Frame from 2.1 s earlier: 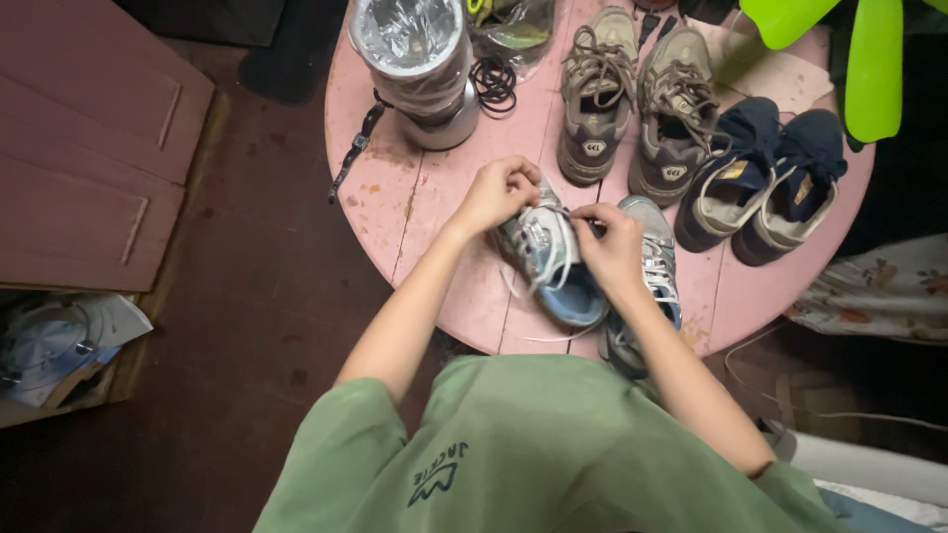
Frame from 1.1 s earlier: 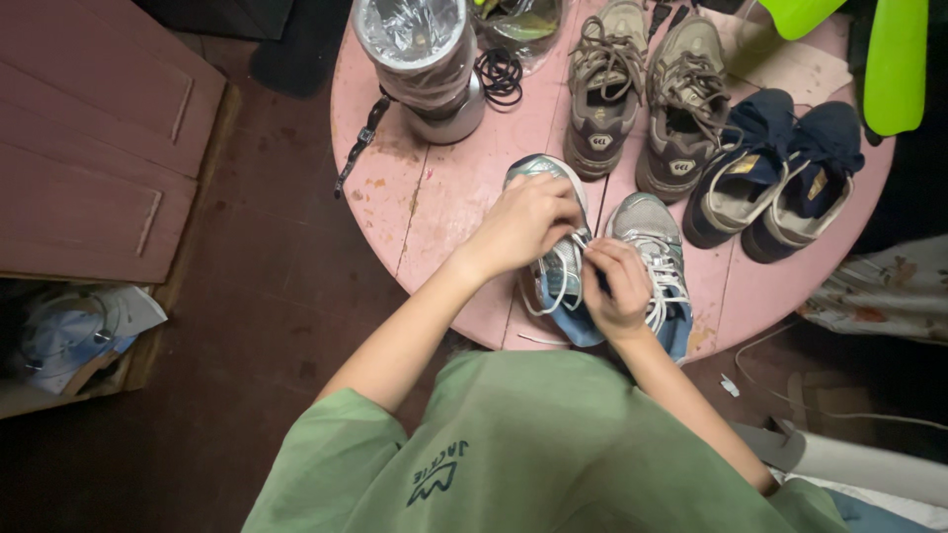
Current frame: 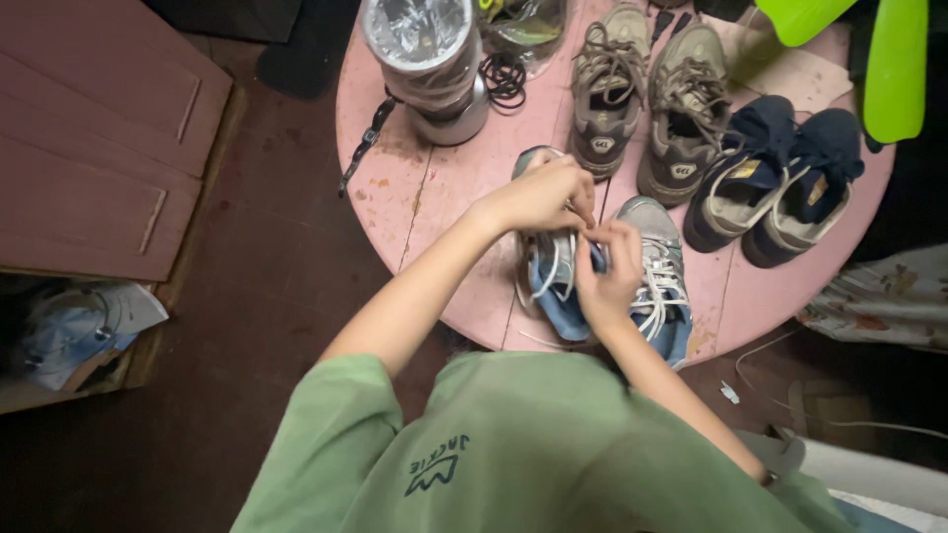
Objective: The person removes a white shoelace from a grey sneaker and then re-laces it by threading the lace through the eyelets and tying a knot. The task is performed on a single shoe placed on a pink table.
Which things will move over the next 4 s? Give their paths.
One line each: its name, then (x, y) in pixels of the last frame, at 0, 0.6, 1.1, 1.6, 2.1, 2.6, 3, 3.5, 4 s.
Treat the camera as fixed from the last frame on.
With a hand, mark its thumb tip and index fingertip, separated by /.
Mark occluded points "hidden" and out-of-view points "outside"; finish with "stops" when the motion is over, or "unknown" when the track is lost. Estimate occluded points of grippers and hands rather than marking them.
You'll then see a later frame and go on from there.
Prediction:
grey sneaker with blue lining: (557, 255) (537, 268) stops
left hand: (578, 231)/(585, 221) (544, 223)/(554, 213) (563, 224)/(567, 227) (508, 230)/(497, 225) (523, 276)/(505, 255) (517, 273)/(505, 248) (518, 272)/(509, 256) (519, 274)/(509, 259) (522, 279)/(512, 259)
right hand: (584, 239)/(591, 236) (572, 239)/(575, 238) (572, 243)/(574, 247) (582, 246)/(583, 255) (581, 235)/(583, 236) (566, 243)/(582, 248) (572, 247)/(578, 256) (574, 250)/(579, 260) (581, 254)/(587, 262)

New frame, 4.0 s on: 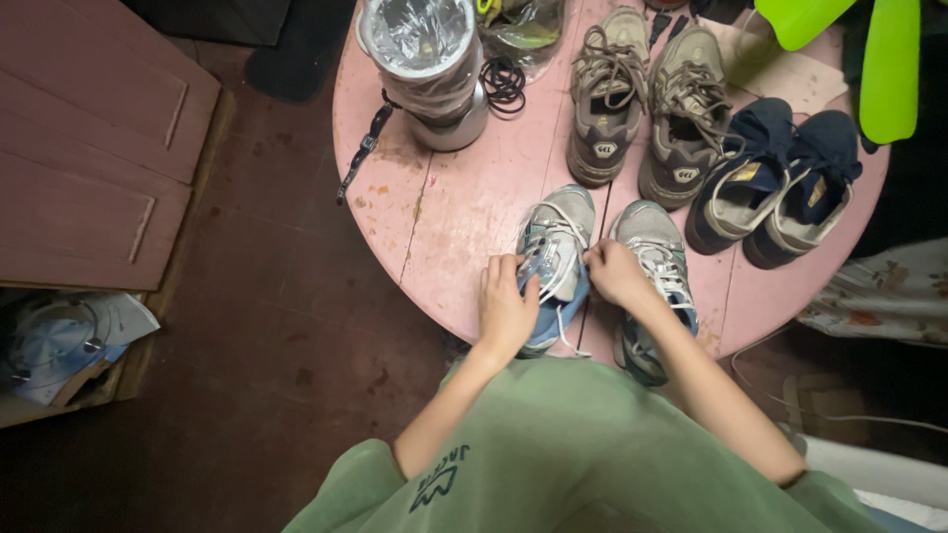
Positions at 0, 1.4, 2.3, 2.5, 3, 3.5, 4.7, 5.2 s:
white shoelace: (558, 259) (570, 245) (582, 244) (567, 239) stops
left hand: (531, 280)/(520, 260) (536, 292)/(515, 250) (538, 290)/(556, 258) (547, 270)/(561, 248) (546, 268)/(564, 241) (540, 270)/(561, 245) stops
right hand: (587, 254)/(593, 263) (802, 140)/(778, 149) (630, 227)/(631, 225) (576, 238)/(585, 229) (575, 226)/(581, 221) (586, 231)/(580, 224) (609, 262)/(608, 259) (576, 229)/(576, 218)

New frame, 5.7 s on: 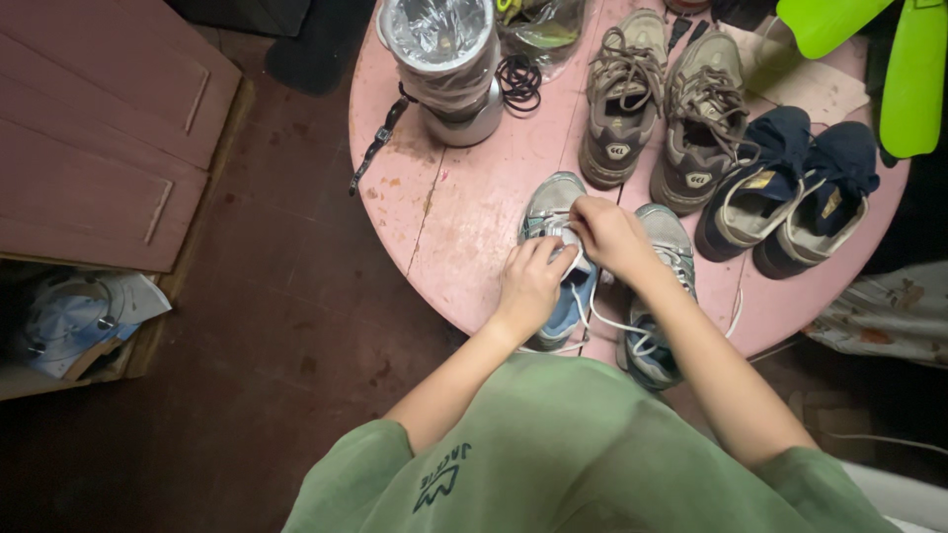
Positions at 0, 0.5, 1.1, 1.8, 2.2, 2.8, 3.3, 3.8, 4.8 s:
grey sneaker with blue lining: (558, 262) (564, 265) (561, 265) (567, 273) (550, 271) (562, 270) (569, 271) (576, 275) (573, 279)
white shoelace: (569, 240) (576, 238) (579, 242) (582, 255) (571, 256) (580, 255) (586, 257) (599, 256) (595, 261)
left hand: (555, 271)/(575, 248) (559, 270)/(577, 250) (559, 272)/(577, 249) (564, 289)/(584, 268) (570, 296)/(583, 285) (550, 281)/(567, 257) (566, 258)/(570, 240) (597, 284)/(583, 269) (606, 237)/(593, 249)
right hand: (575, 226)/(580, 219) (589, 227)/(583, 219) (600, 248)/(603, 252) (605, 265)/(601, 246) (590, 265)/(581, 242) (582, 277)/(594, 255) (602, 255)/(611, 262) (632, 231)/(637, 230) (601, 261)/(597, 245)

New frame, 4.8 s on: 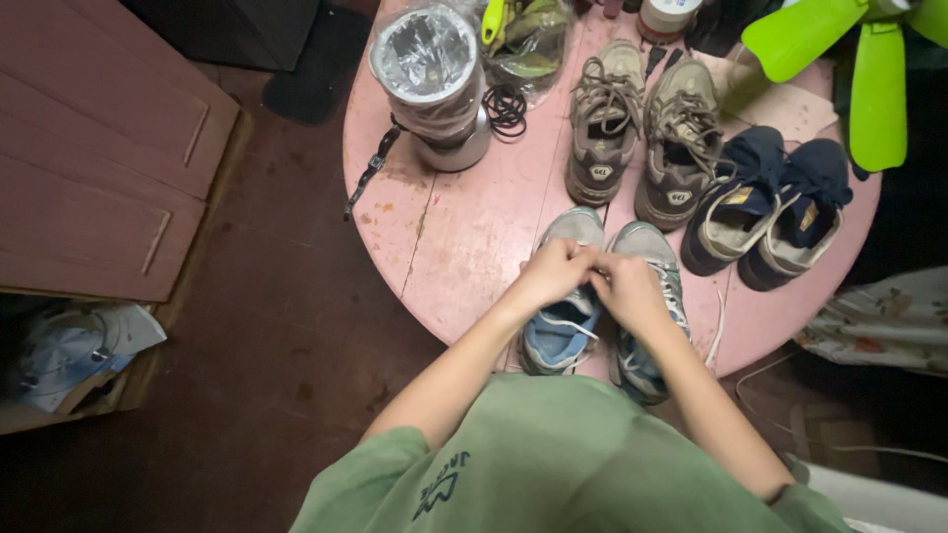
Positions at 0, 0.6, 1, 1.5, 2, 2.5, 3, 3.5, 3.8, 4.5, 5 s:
white shoelace: (584, 275) (585, 269) (593, 245) (584, 246) (578, 237) (573, 220) (566, 215) (573, 223) (582, 254) (578, 268) (570, 266)
left hand: (594, 252)/(582, 264) (584, 248)/(585, 261) (581, 250)/(586, 267) (569, 229)/(577, 244) (522, 246)/(529, 239) (499, 237)/(500, 226) (454, 253)/(448, 244) (483, 250)/(481, 246) (558, 239)/(558, 234) (565, 297)/(566, 288) (563, 298)/(562, 293)
right hand: (589, 275)/(585, 260) (598, 251)/(590, 233) (626, 216)/(624, 208) (602, 231)/(600, 228) (648, 213)/(641, 218) (661, 191)/(650, 201) (687, 171)/(678, 183) (660, 164)/(674, 134) (566, 247)/(569, 246) (586, 265)/(590, 261) (572, 265)/(576, 257)

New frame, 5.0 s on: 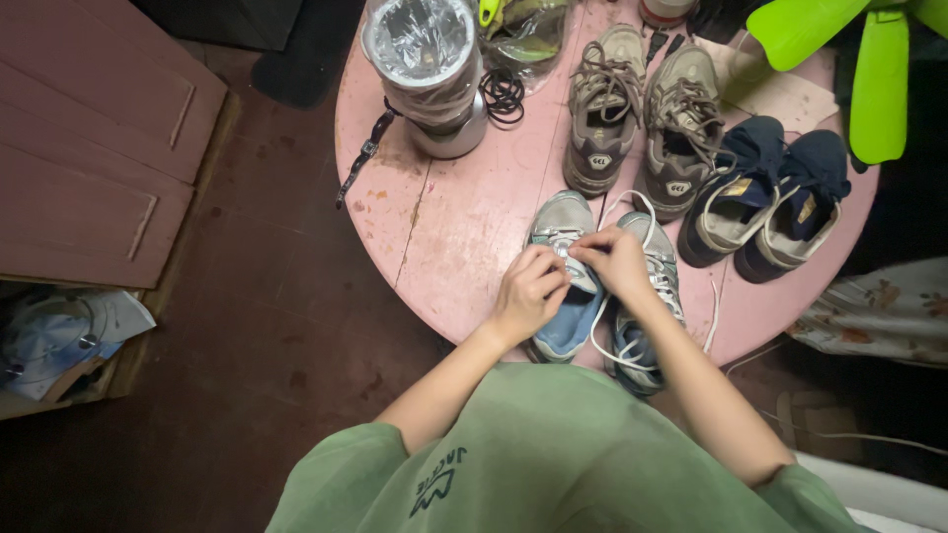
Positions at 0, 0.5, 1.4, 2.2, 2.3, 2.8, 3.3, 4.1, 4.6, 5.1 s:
white shoelace: (572, 255) (569, 254) (575, 248) (560, 242) (552, 241) (552, 247) (566, 251) (545, 251) stops
left hand: (565, 287)/(564, 282) (565, 284)/(561, 282) (556, 260)/(561, 240) (485, 217)/(488, 210) (427, 216)/(428, 208) (496, 251)/(501, 230) (538, 240)/(542, 241) (503, 252)/(501, 243) (514, 231)/(510, 233) (507, 262)/(502, 262)
right hand: (574, 253)/(578, 245) (581, 250)/(582, 248) (573, 289)/(577, 245) (587, 284)/(605, 228) (588, 284)/(607, 225) (581, 284)/(593, 230) (598, 253)/(604, 237) (565, 301)/(565, 240) (568, 281)/(568, 246) (568, 279)/(566, 259)

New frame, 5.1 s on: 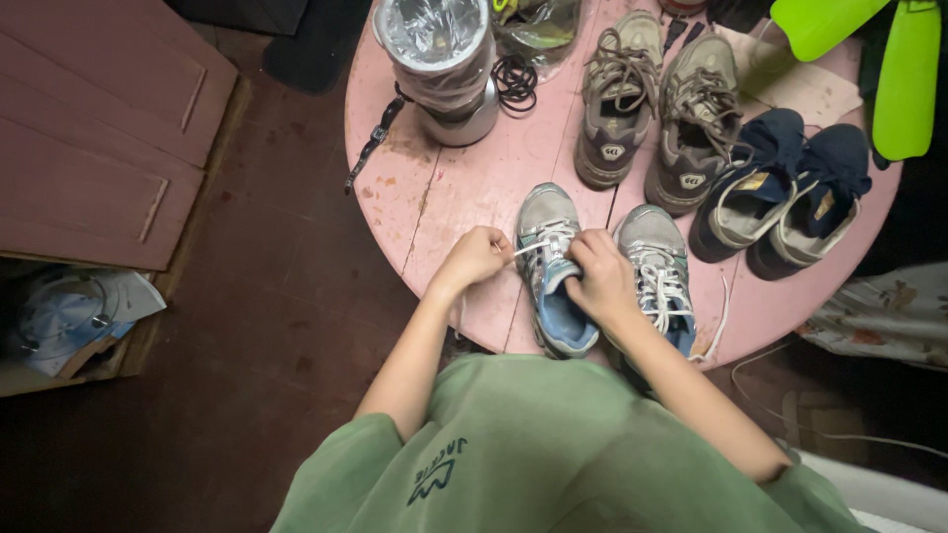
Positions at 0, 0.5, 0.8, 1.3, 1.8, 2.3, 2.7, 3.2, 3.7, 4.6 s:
white shoelace: (545, 244) (554, 239) (557, 242) (545, 241) (547, 238) (560, 226) (559, 226) (562, 223) (573, 198) (561, 204)
left hand: (511, 256)/(506, 255) (543, 245)/(540, 239) (545, 245)/(548, 241) (529, 240)/(526, 240) (539, 233)/(539, 243) (548, 231)/(552, 241) (549, 225)/(552, 236) (546, 220)/(549, 227) (516, 219)/(523, 229) (454, 280)/(458, 273)
right hand: (573, 273)/(572, 253) (572, 276)/(564, 243) (576, 270)/(569, 245) (560, 286)/(552, 232) (546, 231)/(546, 240) (575, 217)/(571, 223) (571, 219)/(569, 223) (577, 210)/(573, 218) (640, 155)/(638, 170) (671, 122)/(667, 139)

